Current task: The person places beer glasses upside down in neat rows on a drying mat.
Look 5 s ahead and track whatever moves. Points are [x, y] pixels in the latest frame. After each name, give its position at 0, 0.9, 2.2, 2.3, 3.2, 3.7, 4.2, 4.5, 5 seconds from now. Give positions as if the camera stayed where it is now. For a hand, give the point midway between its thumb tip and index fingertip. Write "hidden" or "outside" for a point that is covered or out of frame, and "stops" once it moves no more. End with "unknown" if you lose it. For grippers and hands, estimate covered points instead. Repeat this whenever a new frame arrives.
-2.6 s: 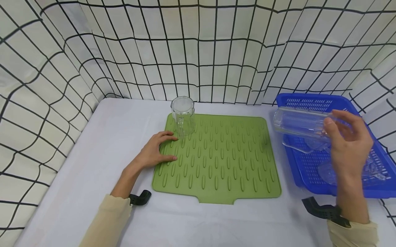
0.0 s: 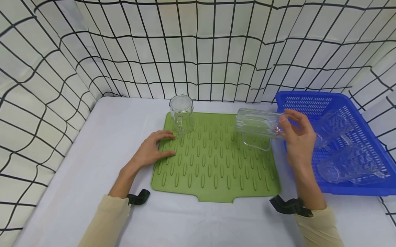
clear glass beer mug with handle: [261, 124] [251, 126] [239, 128] [238, 128] [232, 129] [230, 130] [227, 130] [225, 129] [222, 127]
left hand: [168, 145] [163, 125] [195, 130] [196, 130] [204, 130] [205, 129] [204, 127] stops
right hand: [274, 114] [266, 115] [253, 116] [252, 116] [245, 120] [241, 122] [239, 122] [237, 125] [235, 126]

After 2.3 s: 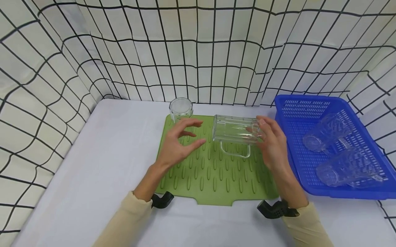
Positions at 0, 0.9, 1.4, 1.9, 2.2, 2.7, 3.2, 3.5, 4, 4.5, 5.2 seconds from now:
clear glass beer mug with handle: [237, 130] [231, 132] [229, 133] [226, 132] [224, 131] [222, 130] [220, 127] [218, 126] stops
left hand: [196, 132] [204, 132] [205, 131] [203, 129] [204, 129] [202, 127] [202, 124] [203, 123] [206, 122] [207, 123] [210, 123]
right hand: [251, 119] [244, 123] [241, 124] [238, 125] [236, 127] [234, 128] [236, 127] [237, 127] [238, 132] [236, 139] [236, 148]

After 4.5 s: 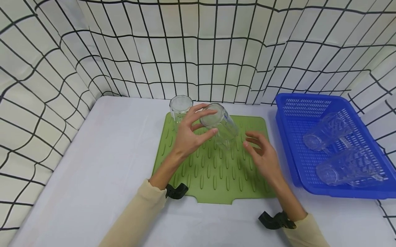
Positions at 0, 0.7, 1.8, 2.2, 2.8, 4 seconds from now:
right hand: [237, 138] [237, 147] [241, 158] [240, 161] [236, 166] unknown

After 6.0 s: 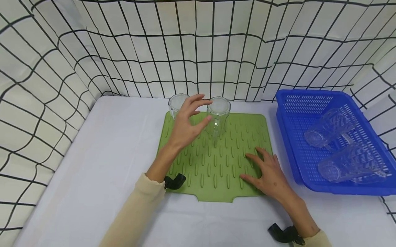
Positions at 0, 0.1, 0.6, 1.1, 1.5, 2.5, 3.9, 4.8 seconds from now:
left hand: [204, 111] [204, 110] [196, 119] [186, 122] [178, 125] [171, 140] [170, 151] [171, 153]

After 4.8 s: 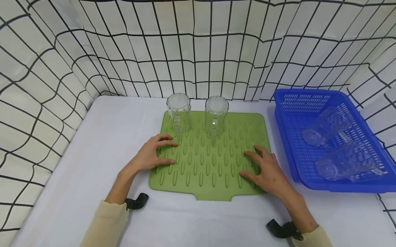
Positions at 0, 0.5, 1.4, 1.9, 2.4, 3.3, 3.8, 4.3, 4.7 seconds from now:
right hand: [235, 161] [235, 156] [252, 138] [267, 132] [286, 129] [316, 130] [329, 131] [341, 135] [344, 141]

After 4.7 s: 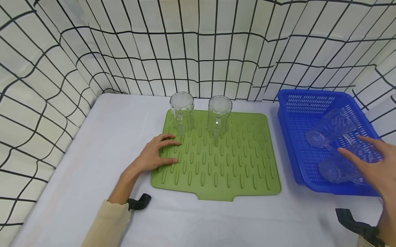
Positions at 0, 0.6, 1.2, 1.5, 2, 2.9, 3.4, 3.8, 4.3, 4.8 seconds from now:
clear glass beer mug with handle: [345, 163] [349, 166] [343, 160] [340, 156] [335, 152] [340, 143] [341, 137] [336, 135] [330, 133] [320, 132]
right hand: [348, 143] [346, 148] [347, 146] [348, 142] [344, 139] [348, 135] [350, 130] [344, 128] [341, 127] [328, 126]

